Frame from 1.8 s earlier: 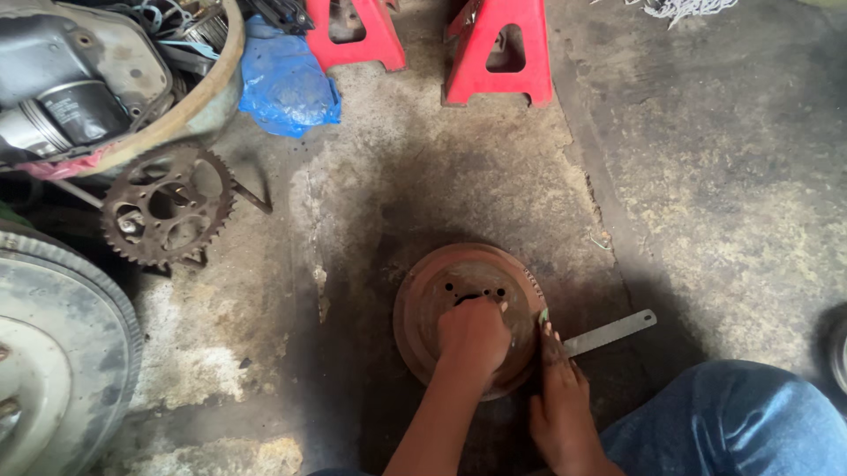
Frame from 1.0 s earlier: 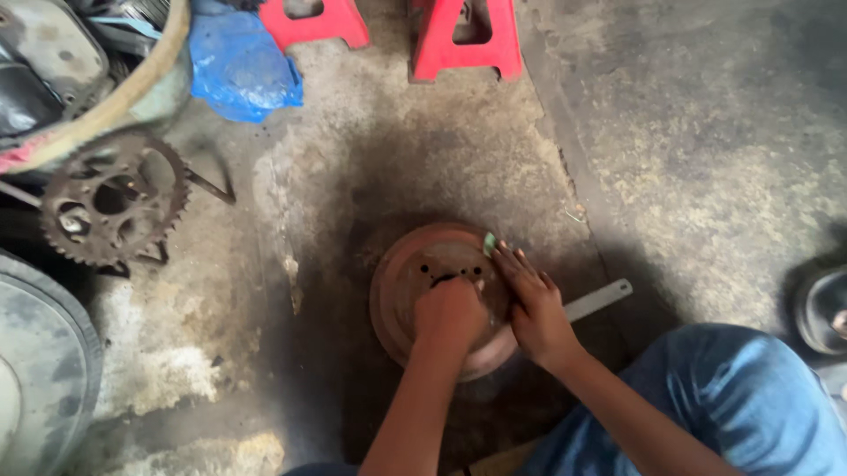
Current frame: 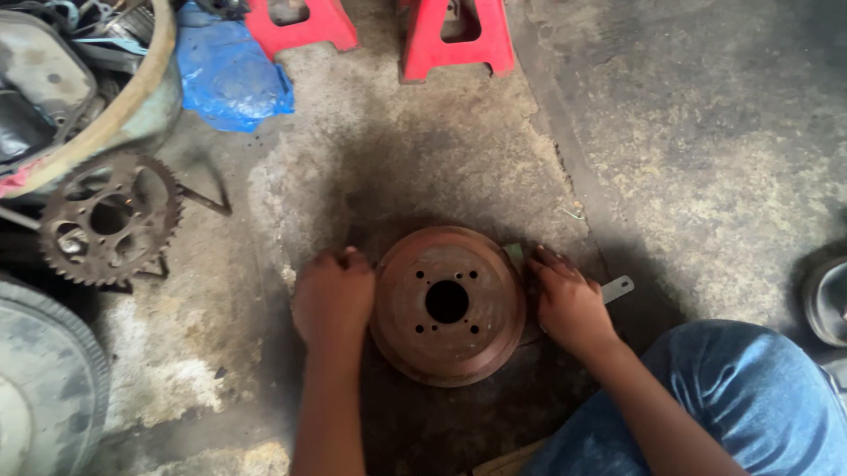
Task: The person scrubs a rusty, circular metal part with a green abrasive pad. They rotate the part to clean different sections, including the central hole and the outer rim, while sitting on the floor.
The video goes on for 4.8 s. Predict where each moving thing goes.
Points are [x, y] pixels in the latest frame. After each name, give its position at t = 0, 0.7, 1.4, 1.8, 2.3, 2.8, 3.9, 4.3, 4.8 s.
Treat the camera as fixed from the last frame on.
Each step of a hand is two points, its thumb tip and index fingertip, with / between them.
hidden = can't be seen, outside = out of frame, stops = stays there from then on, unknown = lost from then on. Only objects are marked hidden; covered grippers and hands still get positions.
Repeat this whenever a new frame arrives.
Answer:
rusty brake drum: [447, 305] [453, 302] [452, 302] [454, 304] [459, 264] [461, 263] [474, 261] [472, 271] [479, 256]
left hand: [353, 248]/[344, 262] [373, 268]/[359, 280] [382, 263]/[364, 284] [378, 250]/[366, 280] [374, 227]/[373, 229] [395, 234]/[386, 233] [444, 253]/[414, 254] [448, 267]/[417, 256] [456, 260]/[422, 247]
right hand: [544, 285]/[529, 254] [544, 274]/[538, 254] [535, 269]/[532, 255] [526, 275]/[527, 259] [554, 261]/[534, 231] [546, 240]/[524, 223] [552, 243]/[536, 221] [550, 246]/[533, 224] [557, 239]/[541, 220]

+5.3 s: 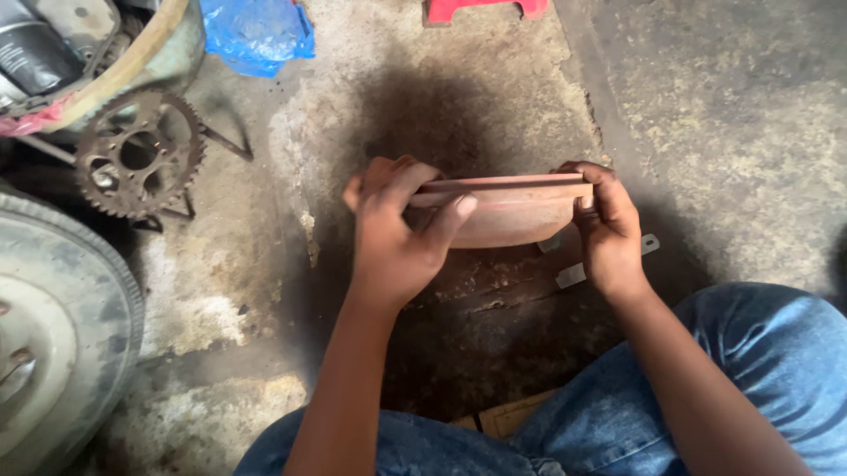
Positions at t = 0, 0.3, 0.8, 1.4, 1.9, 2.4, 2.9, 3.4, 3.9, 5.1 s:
rusty brake drum: [500, 210] [483, 213] [480, 207] [482, 204] [481, 203] [478, 203] [476, 195] [456, 178] [481, 249] [474, 254]
green abrasive pad: [549, 243] [549, 243] [549, 243] [549, 243] [549, 243] [549, 243] [564, 252] [580, 261] [541, 297] [591, 246]
left hand: [471, 205]/[437, 189] [444, 194]/[419, 192] [441, 185]/[416, 186] [445, 182]/[417, 178] [433, 177]/[409, 175] [430, 176]/[406, 179] [427, 162]/[399, 174] [415, 135]/[415, 154] [488, 228]/[461, 240] [403, 217]/[396, 233]
right hand: [575, 196]/[567, 173] [557, 201]/[550, 178] [557, 194]/[548, 173] [563, 191]/[548, 170] [564, 192]/[551, 171] [561, 200]/[570, 193] [537, 237]/[566, 217] [580, 272]/[597, 267] [547, 297]/[558, 294] [577, 249]/[586, 258]

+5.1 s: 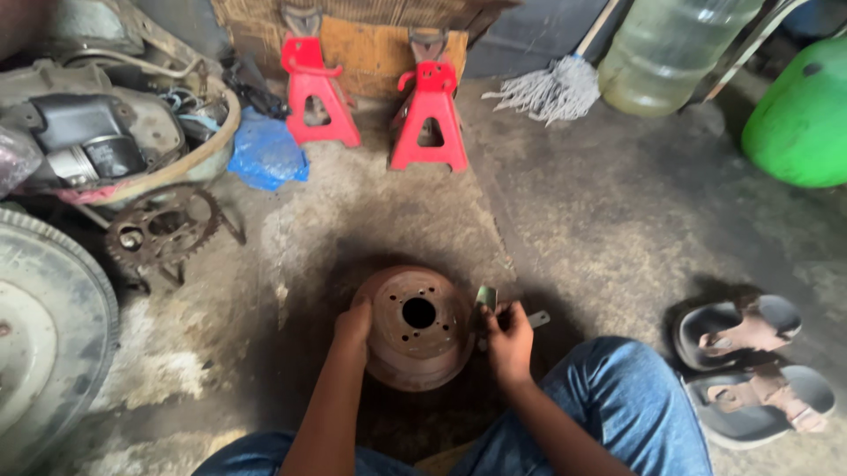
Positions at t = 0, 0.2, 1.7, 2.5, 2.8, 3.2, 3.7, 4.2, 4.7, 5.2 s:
rusty brake drum: [416, 327] [414, 328] [423, 321] [430, 320] [440, 325] [436, 323] stops
green abrasive pad: [486, 297] [478, 289] [450, 299] [446, 306] [459, 314] [463, 312] hidden hidden hidden hidden
left hand: [361, 296]/[355, 316] [361, 302]/[355, 326] [447, 288]/[435, 275] [415, 299]/[398, 284] [424, 316]/[401, 281] [424, 309]/[403, 272] stops
right hand: [483, 309]/[491, 316] [477, 300]/[485, 307] [458, 304]/[463, 294] [453, 315]/[459, 302] [461, 322]/[469, 304] [466, 310]/[477, 302] [444, 278]/[450, 254] [447, 276]/[458, 245] [454, 291]/[463, 256] [456, 310]/[462, 273]

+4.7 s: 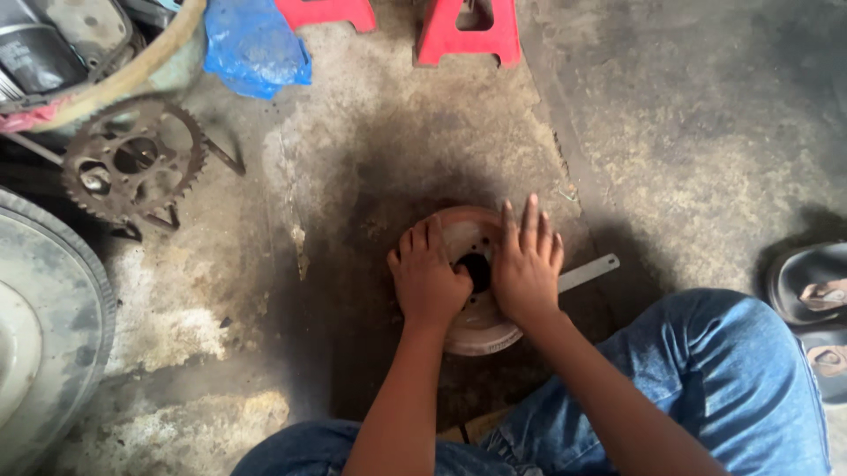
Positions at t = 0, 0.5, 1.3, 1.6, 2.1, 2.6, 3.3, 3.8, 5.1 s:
right hand: [496, 245]/[512, 202] [498, 270]/[511, 225] [511, 249]/[532, 209] [507, 223]/[530, 183] [511, 222]/[542, 180] [500, 217]/[529, 175] [501, 238]/[532, 195] [535, 236]/[543, 196] [506, 338]/[512, 288]

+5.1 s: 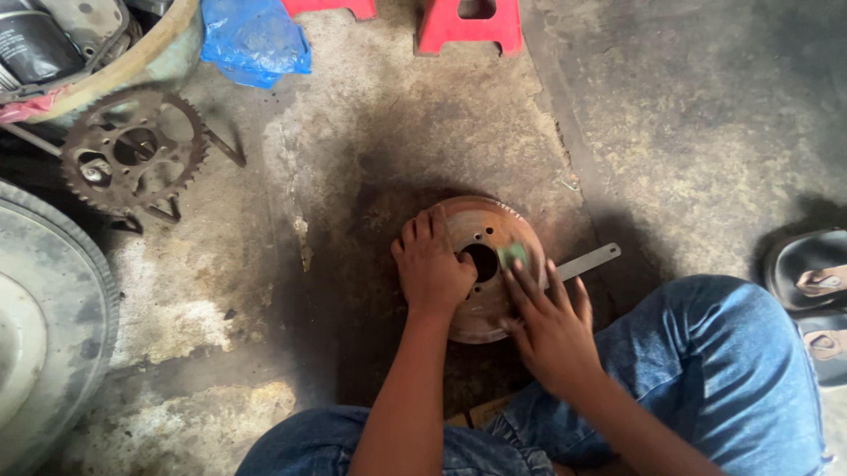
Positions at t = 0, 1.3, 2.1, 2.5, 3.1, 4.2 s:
green abrasive pad: [513, 257] [512, 221] [515, 230] [526, 269] [516, 216] [506, 215]
right hand: [505, 321]/[512, 272] [500, 278]/[508, 238] [511, 280]/[513, 237] [520, 325]/[520, 281] [514, 265]/[511, 229] [503, 264]/[502, 225]

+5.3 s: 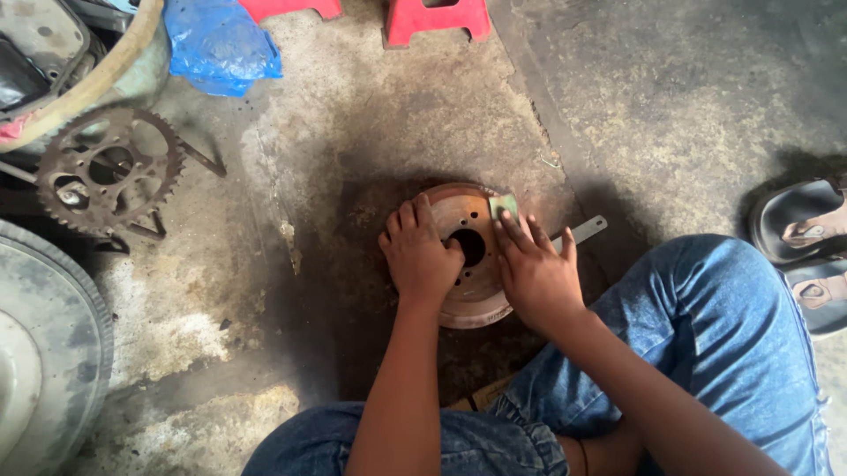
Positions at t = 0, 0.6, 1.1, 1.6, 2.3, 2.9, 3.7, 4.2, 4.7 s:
green abrasive pad: [503, 208] [521, 261] [510, 262] [494, 251] [492, 237] [496, 248] [495, 244] [489, 234] [478, 206]
left hand: [450, 239]/[418, 194] [462, 243]/[428, 191] [566, 318]/[520, 273] [532, 301]/[509, 264] [558, 286]/[503, 246] [564, 289]/[511, 247] [565, 293]/[511, 239] [550, 278]/[500, 234] [539, 260]/[493, 212]
right hand: [502, 260]/[499, 220] [542, 262]/[543, 246] [551, 179]/[545, 168] [556, 166]/[547, 160] [543, 171]/[536, 167] [522, 191]/[517, 188] [530, 234]/[499, 209] [527, 230]/[496, 211] [527, 224]/[496, 205]

